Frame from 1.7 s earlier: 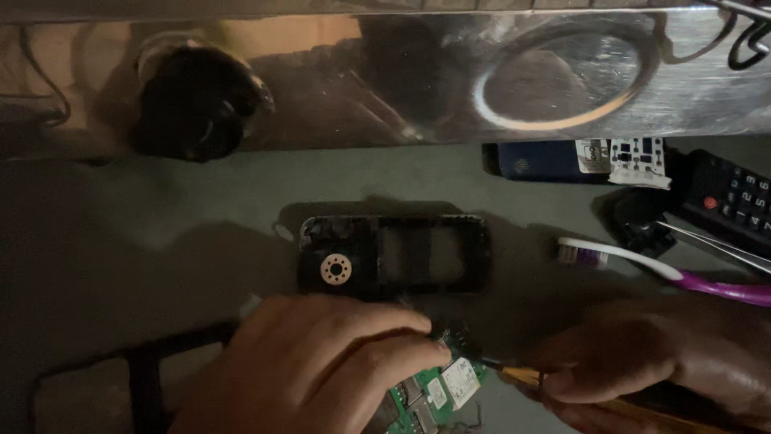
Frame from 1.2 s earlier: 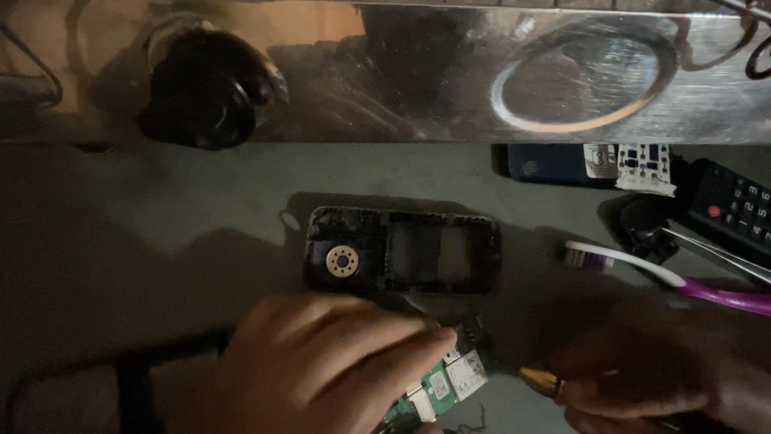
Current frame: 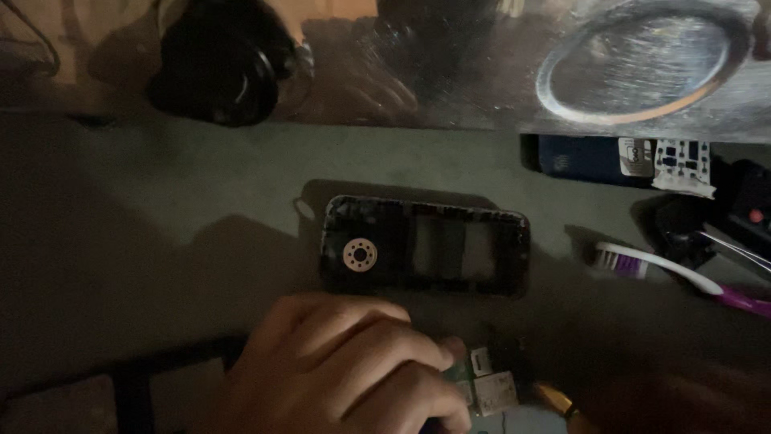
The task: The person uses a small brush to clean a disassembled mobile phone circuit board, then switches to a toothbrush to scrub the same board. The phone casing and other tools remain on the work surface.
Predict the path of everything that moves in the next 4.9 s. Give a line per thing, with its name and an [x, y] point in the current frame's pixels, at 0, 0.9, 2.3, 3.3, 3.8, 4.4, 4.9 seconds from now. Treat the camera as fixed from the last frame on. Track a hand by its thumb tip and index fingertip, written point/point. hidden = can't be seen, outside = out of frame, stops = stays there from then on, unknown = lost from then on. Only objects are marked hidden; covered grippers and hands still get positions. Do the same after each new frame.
green phone circuit board: [475, 383] [477, 367] [475, 367] [474, 377] stops
small gold-handled brush: [566, 410] [660, 350] [659, 346] [670, 372] [666, 383] [671, 364] [672, 381]
left hand: [468, 424]/[429, 411] [456, 420]/[436, 395] [462, 433]/[442, 391] [454, 430]/[460, 352] [455, 427]/[457, 355] outside/[461, 357] [453, 429]/[458, 358]
right hand: [594, 398]/[576, 395] [599, 364]/[584, 332] [554, 348]/[577, 362] [577, 377]/[584, 345] [587, 383]/[596, 372] [553, 360]/[560, 338] [570, 378]/[581, 354]

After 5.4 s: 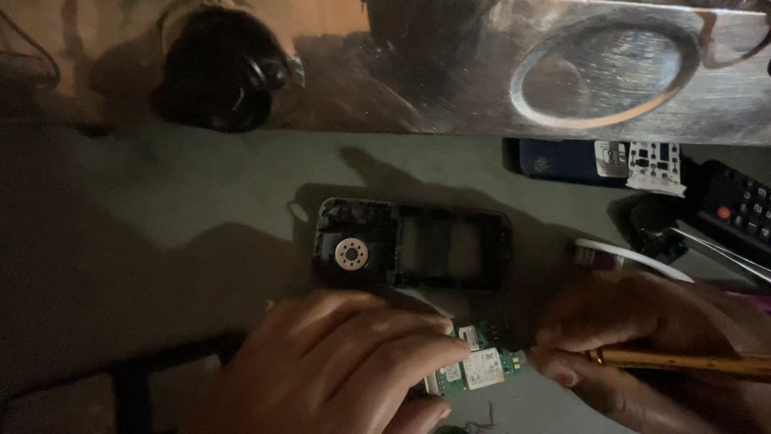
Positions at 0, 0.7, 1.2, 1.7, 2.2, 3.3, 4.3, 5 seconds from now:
left hand: [452, 424]/[458, 353] [447, 413]/[449, 344] [444, 411]/[449, 344] [447, 411]/[452, 344] [446, 415]/[452, 346] stops

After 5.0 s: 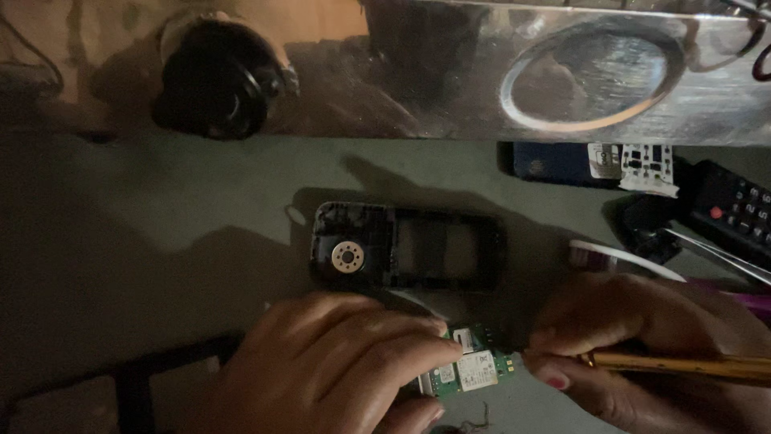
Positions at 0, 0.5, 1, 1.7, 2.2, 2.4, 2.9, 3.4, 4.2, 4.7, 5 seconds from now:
small gold-handled brush: [638, 363] [639, 364] [641, 361] [646, 366] [643, 369] [643, 364] [649, 382] [641, 351] [641, 357] [643, 363] [644, 363]
right hand: [544, 361]/[552, 343] [547, 365]/[562, 347] [549, 365]/[561, 346] [556, 375]/[564, 356] [558, 369]/[572, 353] [565, 363]/[577, 343] [548, 376]/[535, 368] [549, 340]/[535, 339] [563, 364]/[562, 355] [558, 365]/[561, 347] [562, 364]/[561, 348]

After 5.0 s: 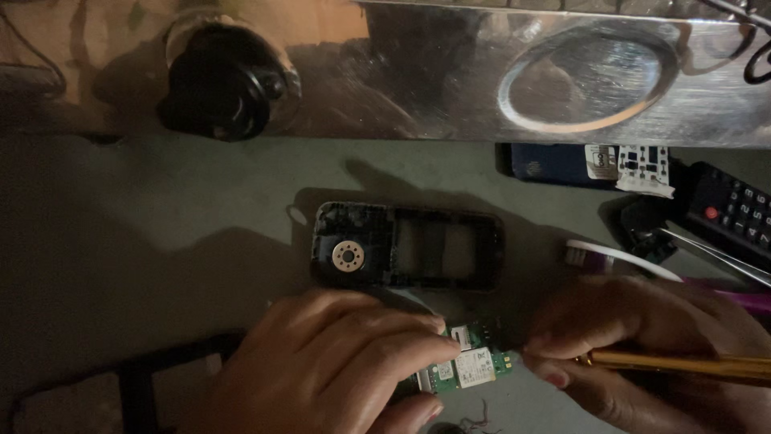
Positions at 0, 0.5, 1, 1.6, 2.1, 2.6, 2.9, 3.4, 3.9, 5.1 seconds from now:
small gold-handled brush: [638, 362] [636, 362] [635, 363] [648, 366] [639, 367] [639, 372] [637, 372] [637, 374] [642, 376] [643, 382]
right hand: [558, 362]/[557, 346] [553, 365]/[559, 345] [554, 359]/[552, 345] [542, 353]/[545, 331] [561, 363]/[562, 348] [553, 371]/[559, 353] [557, 371]/[560, 354] [560, 373]/[556, 355] [552, 371]/[558, 349] [551, 376]/[562, 357]

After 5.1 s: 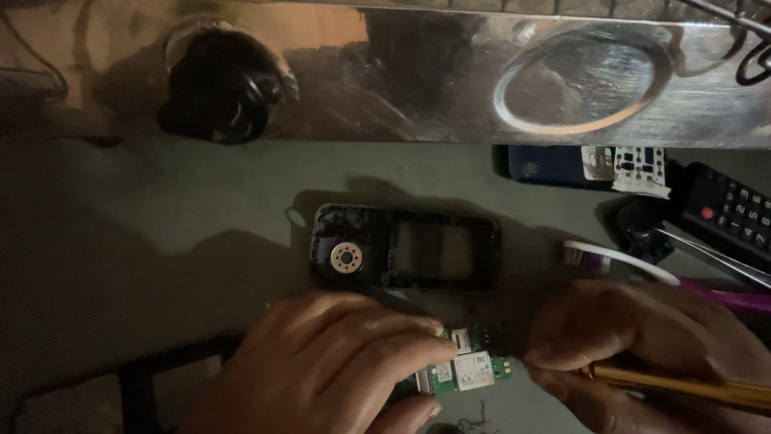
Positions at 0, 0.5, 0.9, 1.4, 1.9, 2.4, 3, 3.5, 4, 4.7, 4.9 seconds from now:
small gold-handled brush: [638, 380] [636, 384] [626, 392] [615, 401] [605, 410] [620, 408] [625, 411] [622, 414] [627, 401] [583, 422] [581, 410]
right hand: [547, 374]/[558, 355] [540, 379]/[557, 364] [546, 399]/[562, 387] [555, 410]/[568, 398] [559, 392]/[575, 380] [567, 397]/[583, 385] [567, 399]/[581, 385] [564, 401]/[576, 387] [562, 404]/[573, 389] outside/[518, 403] [537, 413]/[516, 387]

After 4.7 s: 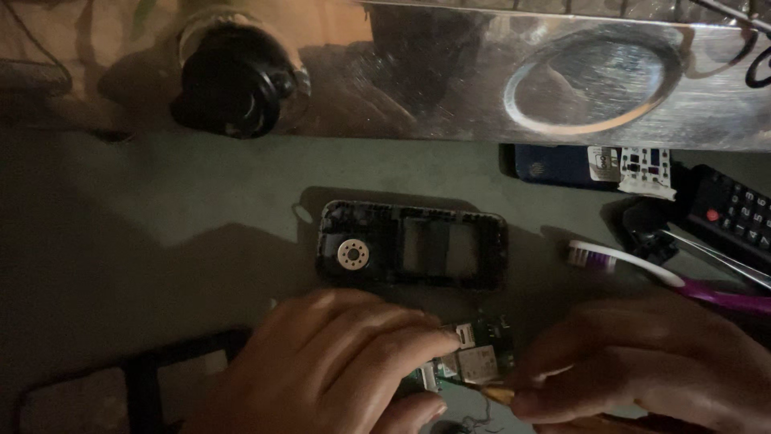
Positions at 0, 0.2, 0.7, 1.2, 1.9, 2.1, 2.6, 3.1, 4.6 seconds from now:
green phone circuit board: [459, 362] [459, 362] [457, 365] [456, 364] [456, 363] [450, 367] [442, 366] [415, 363] [427, 352]
small gold-handled brush: [590, 421] [589, 408] [593, 412] [592, 410] [595, 410] [594, 406] [591, 404] [589, 403] [578, 399]
left hand: [442, 415]/[440, 343] [441, 411]/[438, 342] [438, 414]/[438, 346] [442, 421]/[443, 352] [436, 413]/[436, 345] [445, 429]/[434, 338] [439, 426]/[436, 339] [383, 426]/[360, 372] [391, 416]/[384, 353]
right hand: [562, 433]/[525, 401] [545, 412]/[523, 385] [556, 413]/[533, 390] [573, 411]/[538, 398] [548, 404]/[530, 388] [545, 412]/[531, 394] [543, 413]/[525, 394] [545, 407]/[528, 388] [516, 394]/[509, 365]

